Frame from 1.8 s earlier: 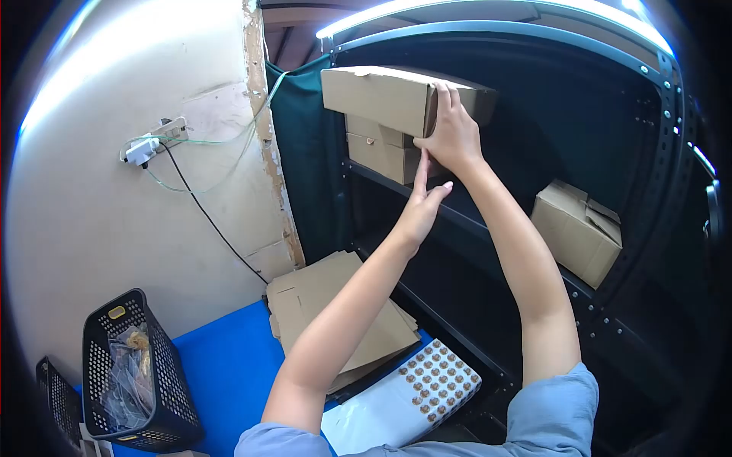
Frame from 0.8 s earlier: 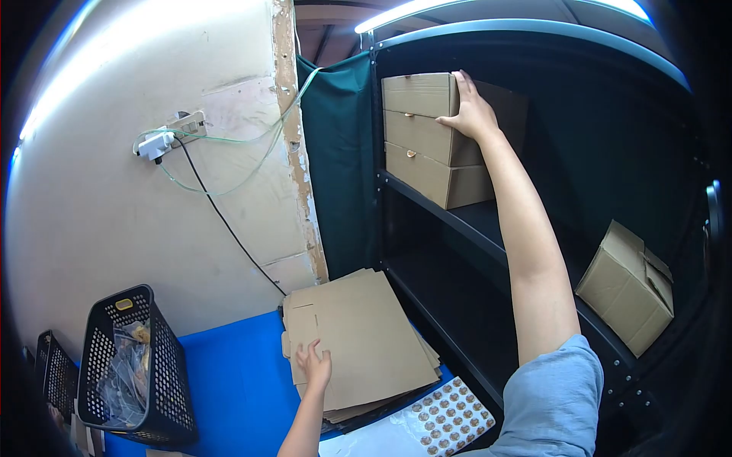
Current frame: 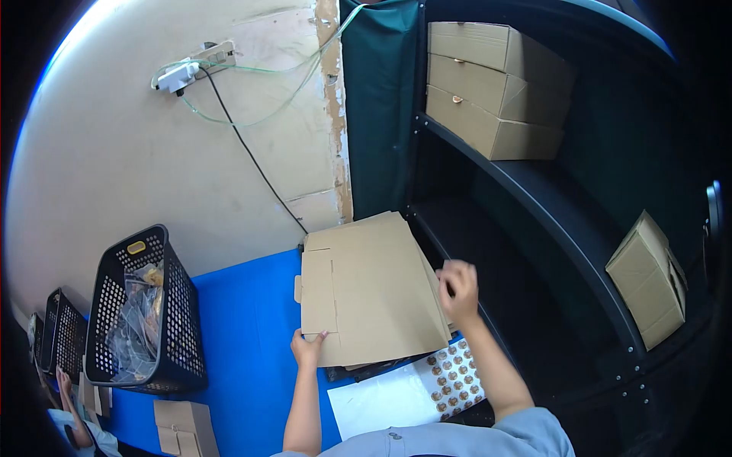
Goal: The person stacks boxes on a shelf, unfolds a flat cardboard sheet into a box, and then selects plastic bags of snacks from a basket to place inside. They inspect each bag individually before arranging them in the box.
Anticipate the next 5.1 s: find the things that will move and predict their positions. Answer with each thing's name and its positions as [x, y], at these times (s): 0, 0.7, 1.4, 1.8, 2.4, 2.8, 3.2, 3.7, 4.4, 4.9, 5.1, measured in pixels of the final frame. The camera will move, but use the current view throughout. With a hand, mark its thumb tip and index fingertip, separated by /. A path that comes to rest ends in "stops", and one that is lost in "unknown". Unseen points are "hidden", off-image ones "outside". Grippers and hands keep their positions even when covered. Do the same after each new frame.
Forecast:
foldable cardboard box blank: [372, 291] [364, 287] [261, 356] [265, 363] [263, 371] [264, 382] stops
left hand: [324, 333]/[306, 332] [327, 342]/[314, 322] [195, 416]/[195, 412] [232, 425]/[237, 418] [245, 422]/[232, 401] [254, 455]/[260, 439] [249, 452]/[262, 441] [252, 455]/[261, 440] [249, 455]/[260, 440] [248, 449]/[257, 445] [245, 450]/[254, 446]
right hand: [444, 284]/[442, 277] [439, 381]/[438, 376] [392, 378]/[365, 339] [318, 383]/[323, 367] [320, 393]/[322, 371] [310, 399]/[319, 400] [304, 384]/[314, 385] [342, 352]/[349, 331] [305, 396]/[306, 378] [320, 392]/[323, 382] [319, 373]/[317, 369]

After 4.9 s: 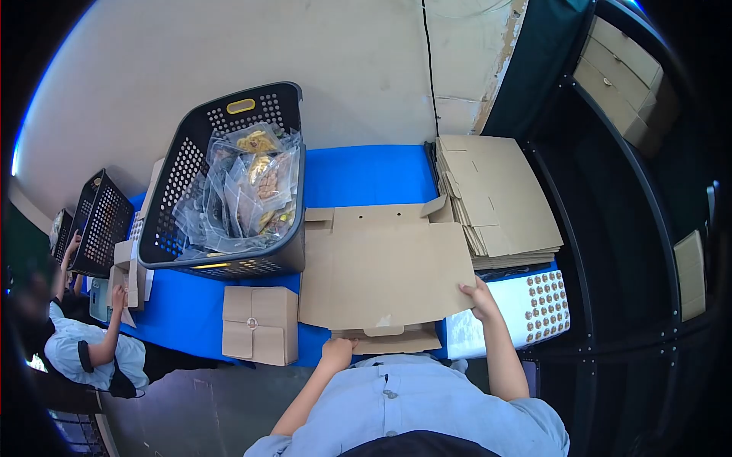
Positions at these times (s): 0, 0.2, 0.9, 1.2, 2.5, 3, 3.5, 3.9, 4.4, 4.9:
foldable cardboard box blank: [384, 276] [384, 276] [378, 234] [376, 221] [378, 238] [378, 243] [377, 243] [381, 242] [387, 242] [396, 242]
left hand: [348, 349]/[356, 344] [344, 350]/[353, 346] [342, 356]/[355, 343] [346, 360]/[353, 342] [330, 330]/[308, 314] [312, 325]/[306, 319] [317, 326]/[312, 320] [335, 334]/[305, 326] [330, 331]/[335, 309] [316, 328]/[337, 311]
right hand: [460, 285]/[459, 276] [478, 260]/[469, 257] [445, 147]/[425, 161] [433, 186]/[432, 170] [444, 281]/[457, 258] [445, 290]/[444, 270] [438, 288]/[441, 265] [445, 276]/[449, 257] [449, 299]/[442, 303] [442, 336]/[445, 328]

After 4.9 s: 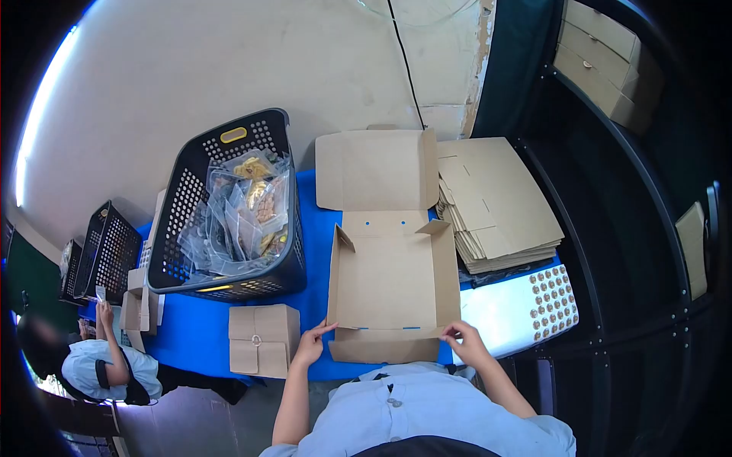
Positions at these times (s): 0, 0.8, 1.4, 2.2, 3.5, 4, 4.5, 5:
foldable cardboard box blank: [389, 254] [384, 255] [387, 252] [384, 254] [377, 268] [378, 259] [349, 271] [349, 271]
black perforated plastic basket: [229, 208] [229, 208] [229, 208] [229, 208] [229, 208] [229, 208] [230, 216] [231, 229]
left hand: [320, 342]/[338, 325] [320, 340]/[338, 326] [325, 342]/[337, 329] [349, 345]/[343, 324] [343, 340]/[326, 314] [340, 326]/[315, 301] [250, 271]/[248, 282] [243, 285]/[240, 292]
right hand: [440, 342]/[443, 334] [407, 347]/[401, 330] [421, 319]/[418, 316] [452, 311]/[460, 295] [447, 311]/[451, 286] [437, 303]/[445, 271] [371, 250]/[364, 219] [278, 197]/[264, 175]

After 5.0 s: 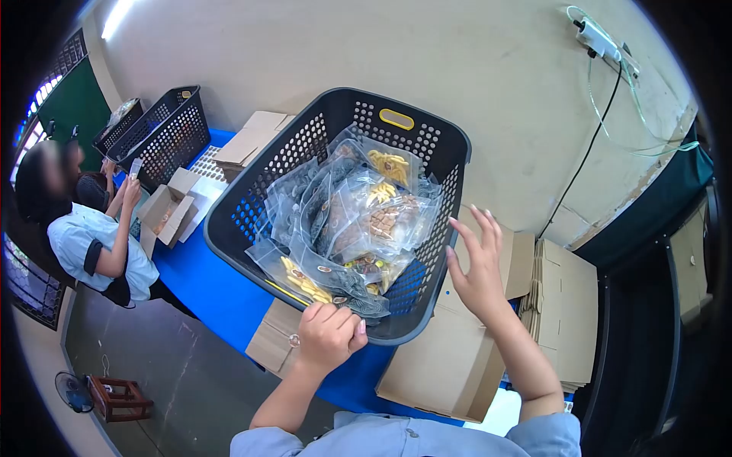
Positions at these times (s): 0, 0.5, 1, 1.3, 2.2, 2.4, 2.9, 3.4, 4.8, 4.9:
black perforated plastic basket: [341, 217] [335, 215] [331, 216] [333, 214] [327, 216] [327, 215] [341, 211] [353, 214] [386, 235] [386, 235]
clear bag of yellow snack sticks: [297, 278] [297, 278] [297, 278] [297, 278] [296, 271] [299, 272] [299, 243] [518, 279] [473, 377] [476, 378]
clear bag with dark spiral item: [334, 278] [324, 266] [332, 221] [335, 215] hidden hidden hidden hidden hidden hidden
left hand: [363, 324]/[352, 327] [359, 331]/[355, 328] [361, 333]/[358, 327] [361, 333]/[357, 328] [356, 327]/[353, 330] [356, 327]/[352, 329] [355, 329]/[349, 330] [360, 327]/[362, 330] [468, 403]/[466, 387] [468, 404]/[466, 388]
right hand: [457, 252]/[460, 220] [349, 291]/[333, 257] [359, 229]/[355, 227] [359, 213]/[357, 208] [314, 297]/[310, 276] [308, 301]/[310, 281] [308, 230]/[303, 227] [530, 318]/[533, 323] [476, 393]/[483, 380] [474, 392]/[482, 380]

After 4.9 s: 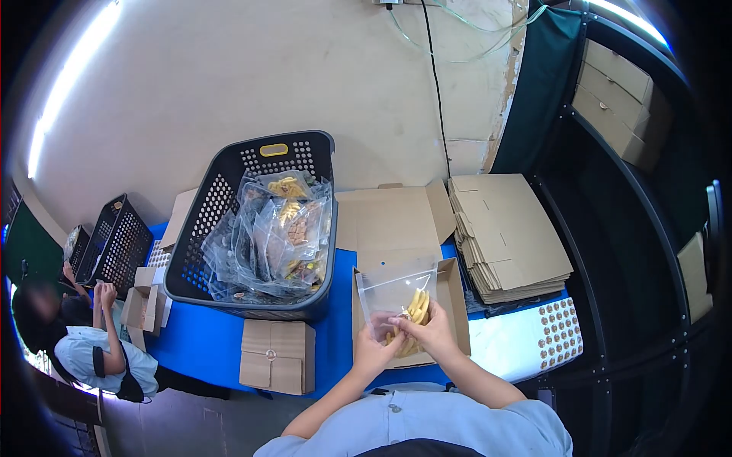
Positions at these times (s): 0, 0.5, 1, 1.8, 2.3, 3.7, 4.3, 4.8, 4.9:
clear bag of yellow snack sticks: [399, 306] [391, 313] [400, 340] [394, 324] [404, 333] [391, 317] [388, 314] [384, 332] [381, 334]
left hand: [405, 331]/[395, 318] [394, 323]/[383, 311] [391, 328]/[389, 324] [404, 335]/[396, 301] [387, 335]/[396, 319] [388, 326]/[387, 317] [383, 326]/[365, 305] [282, 297]/[296, 293] [256, 272]/[267, 266]
right hand: [398, 317]/[406, 306] [401, 318]/[405, 300] [409, 326]/[404, 325] [399, 341]/[393, 309] [423, 308]/[416, 308] [394, 321]/[404, 301] [405, 315]/[405, 312] [396, 322]/[401, 325] [391, 334]/[402, 343]

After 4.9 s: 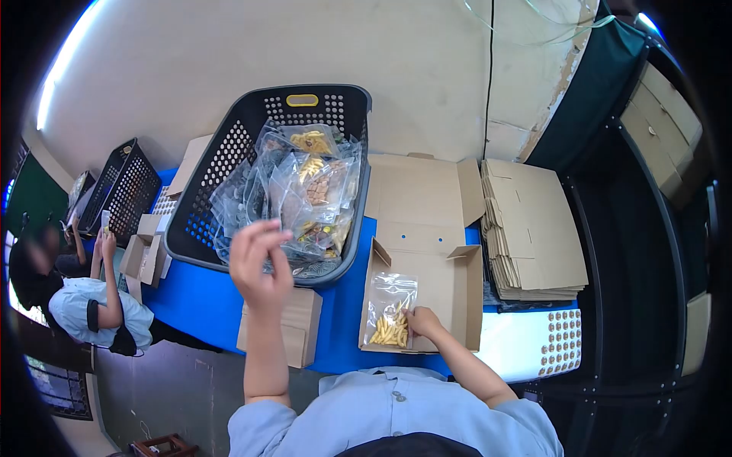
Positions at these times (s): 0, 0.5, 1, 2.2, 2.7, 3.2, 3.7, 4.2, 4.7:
clear bag of brown snacks: [318, 190] [318, 190] [318, 193] [395, 261] [395, 287] [412, 311] [429, 325] [419, 337] [416, 303]
left hand: [272, 243]/[286, 238] [224, 194]/[228, 188] [234, 193]/[239, 190] [394, 298]/[384, 267] [393, 312]/[390, 296] [418, 340]/[400, 309] [430, 355]/[417, 310] [389, 320]/[386, 288] [438, 339]/[414, 287]
right hand: [402, 315]/[411, 326] [373, 161]/[371, 153] [346, 223]/[334, 201] [417, 291]/[417, 269] [413, 305]/[408, 303] [421, 319]/[418, 308] [449, 309]/[443, 306] [446, 320]/[428, 327] [432, 318]/[423, 291]

